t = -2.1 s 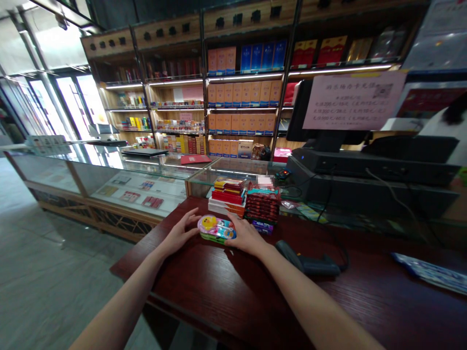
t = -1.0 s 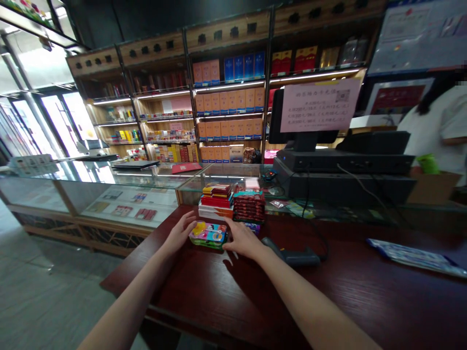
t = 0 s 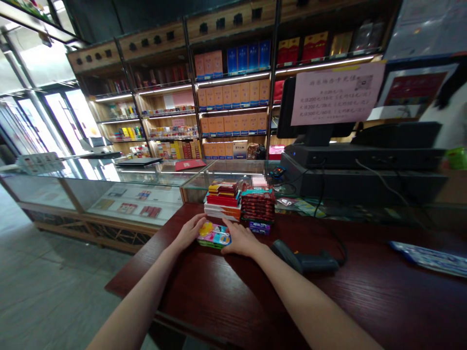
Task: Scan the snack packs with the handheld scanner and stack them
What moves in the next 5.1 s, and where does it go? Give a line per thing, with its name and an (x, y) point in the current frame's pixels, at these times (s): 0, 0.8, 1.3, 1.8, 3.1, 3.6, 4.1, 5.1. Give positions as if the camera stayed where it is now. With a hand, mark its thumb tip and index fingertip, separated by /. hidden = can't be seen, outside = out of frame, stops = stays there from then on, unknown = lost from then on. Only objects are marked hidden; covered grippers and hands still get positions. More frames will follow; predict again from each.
slim blue-white snack pack: hidden hidden hidden (461, 256) (461, 256) (439, 250) (385, 243) (358, 231)
left hand: (205, 218)/(207, 215) (203, 224)/(206, 220) (202, 220)/(206, 216) (228, 215)/(231, 211) (400, 252)/(392, 237) (414, 262)/(406, 239) (363, 246)/(363, 232) (326, 226)/(334, 217)
right hand: (222, 255)/(223, 219) (222, 264)/(223, 223) (224, 265)/(224, 220) (249, 254)/(248, 214) (429, 255)/(430, 237) (435, 253)/(432, 246) (380, 245)/(380, 237) (360, 242)/(352, 227)

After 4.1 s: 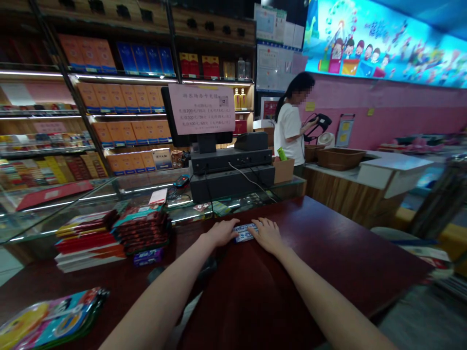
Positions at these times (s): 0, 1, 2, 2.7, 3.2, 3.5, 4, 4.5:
black handheld barcode scanner: (201, 272) (201, 272) (201, 272) (201, 272) (201, 272) (201, 272) (190, 279) (187, 272)
slim blue-white snack pack: (246, 228) (214, 233) (144, 250) (143, 253) (144, 253) (135, 251) (127, 247) (117, 248)
left hand: (238, 235)/(240, 222) (204, 232)/(211, 220) (133, 254)/(135, 240) (137, 260)/(135, 243) (134, 263)/(134, 245) (129, 262)/(128, 244) (119, 260)/(116, 243) (113, 260)/(110, 243)
right hand: (249, 228)/(252, 221) (235, 233)/(231, 222) (182, 243)/(183, 237) (180, 239)/(184, 239) (183, 244)/(186, 235) (183, 247)/(184, 234) (188, 293)/(170, 263) (182, 284)/(166, 253)

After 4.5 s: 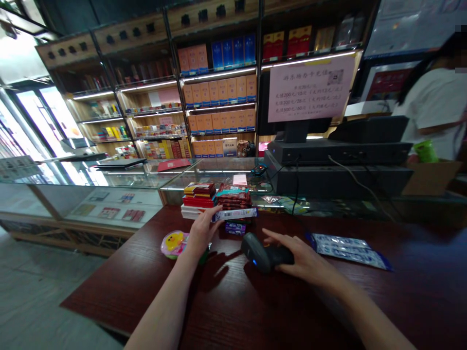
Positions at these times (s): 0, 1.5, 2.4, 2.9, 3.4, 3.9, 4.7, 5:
black handheld barcode scanner: (266, 255) (262, 265) stops
slim blue-white snack pack: (236, 213) (236, 213) (248, 221) (257, 229) (260, 230) (258, 222) (234, 222) (211, 216)
left hand: (222, 220)/(221, 207) (222, 220)/(221, 208) (231, 226)/(231, 213) (239, 233)/(243, 221) (241, 235)/(245, 223) (238, 227)/(235, 211) (213, 225)/(214, 209) (192, 220)/(193, 206)
right hand: (277, 265)/(262, 231) (277, 276)/(256, 239) (281, 225)/(280, 212) (284, 221)/(278, 223) (285, 223)/(280, 222) (286, 219)/(285, 216) (255, 229)/(254, 219) (230, 224)/(227, 216)

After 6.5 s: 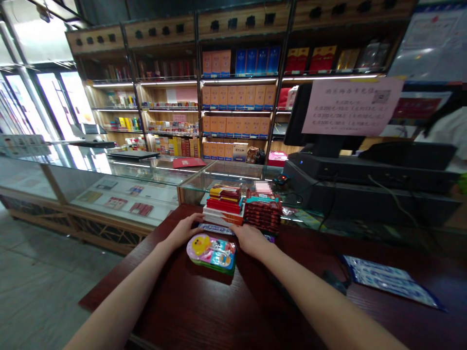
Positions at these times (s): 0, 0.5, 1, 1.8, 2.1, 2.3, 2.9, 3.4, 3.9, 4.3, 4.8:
slim blue-white snack pack: (376, 265) (376, 265) (376, 265) (376, 265) (376, 265) (376, 265) (356, 261) (366, 263) (370, 266) (362, 264) (306, 235)
left hand: (203, 230)/(204, 217) (203, 228)/(203, 218) (201, 222)/(201, 214) (270, 233)/(270, 229) (303, 244)/(304, 240) (322, 249)/(324, 246) (362, 275)/(365, 263) (369, 286)/(373, 267) (378, 278)/(390, 265) (365, 263)/(378, 248) (304, 230)/(305, 225)
right hand: (239, 237)/(230, 230) (240, 238)/(230, 231) (245, 237)/(232, 230) (308, 244)/(288, 232) (341, 253)/(319, 239) (361, 258)/(337, 244) (410, 278)/(382, 261) (434, 301)/(408, 279) (441, 308)/(418, 286) (432, 296)/(411, 274) (355, 248)/(344, 244)

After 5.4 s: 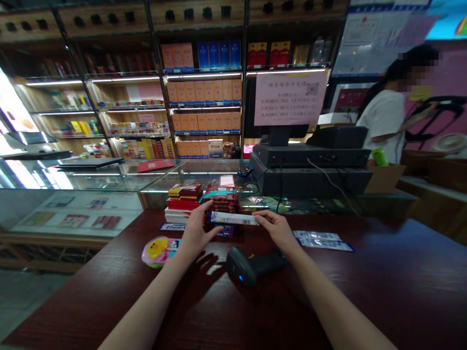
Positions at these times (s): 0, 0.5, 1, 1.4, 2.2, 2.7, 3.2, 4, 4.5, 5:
black handheld barcode scanner: (252, 266) (252, 266) (252, 266) (251, 265) (248, 259) (253, 241) (254, 241) (249, 262) (249, 265) (249, 265)
slim blue-white snack pack: (233, 218) (232, 226) (227, 222) (215, 216) (206, 213) (207, 213) (208, 213) (208, 214) (225, 224) (236, 231)
left hand: (220, 225)/(213, 202) (220, 231)/(223, 211) (214, 227)/(215, 209) (204, 223)/(203, 207) (196, 220)/(192, 204) (196, 220)/(193, 205) (195, 220)/(192, 205) (197, 221)/(195, 205) (211, 228)/(212, 212) (220, 233)/(226, 222)
right hand: (255, 216)/(252, 216) (248, 220)/(245, 220) (252, 223)/(249, 215) (262, 258)/(249, 237) (264, 270)/(241, 239) (260, 254)/(249, 220) (261, 254)/(248, 222) (264, 278)/(241, 241) (259, 221)/(254, 217) (256, 223)/(250, 229)

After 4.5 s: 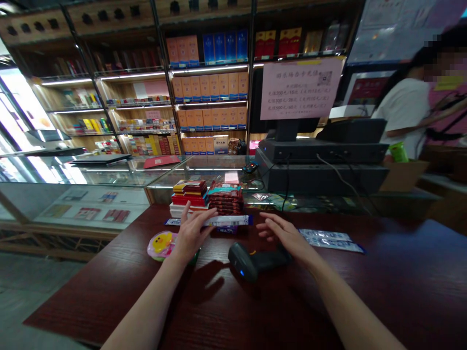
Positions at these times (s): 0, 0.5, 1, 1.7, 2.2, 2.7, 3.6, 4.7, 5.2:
slim blue-white snack pack: (228, 221) (241, 228) (240, 226) (213, 220) (187, 218) (180, 221) stops
left hand: (214, 225)/(216, 209) (223, 230)/(229, 219) (225, 231)/(229, 217) (197, 226)/(200, 210) (173, 222)/(177, 207) (167, 225)/(171, 210) (168, 233)/(171, 219) (171, 229)/(174, 219) (165, 217)/(169, 213)
right hand: (264, 219)/(259, 215) (260, 221)/(254, 226) (260, 223)/(255, 224) (237, 225)/(233, 216) (208, 224)/(204, 215) (202, 226)/(196, 223) (198, 233)/(193, 223) (203, 227)/(196, 226) (213, 225)/(203, 224)

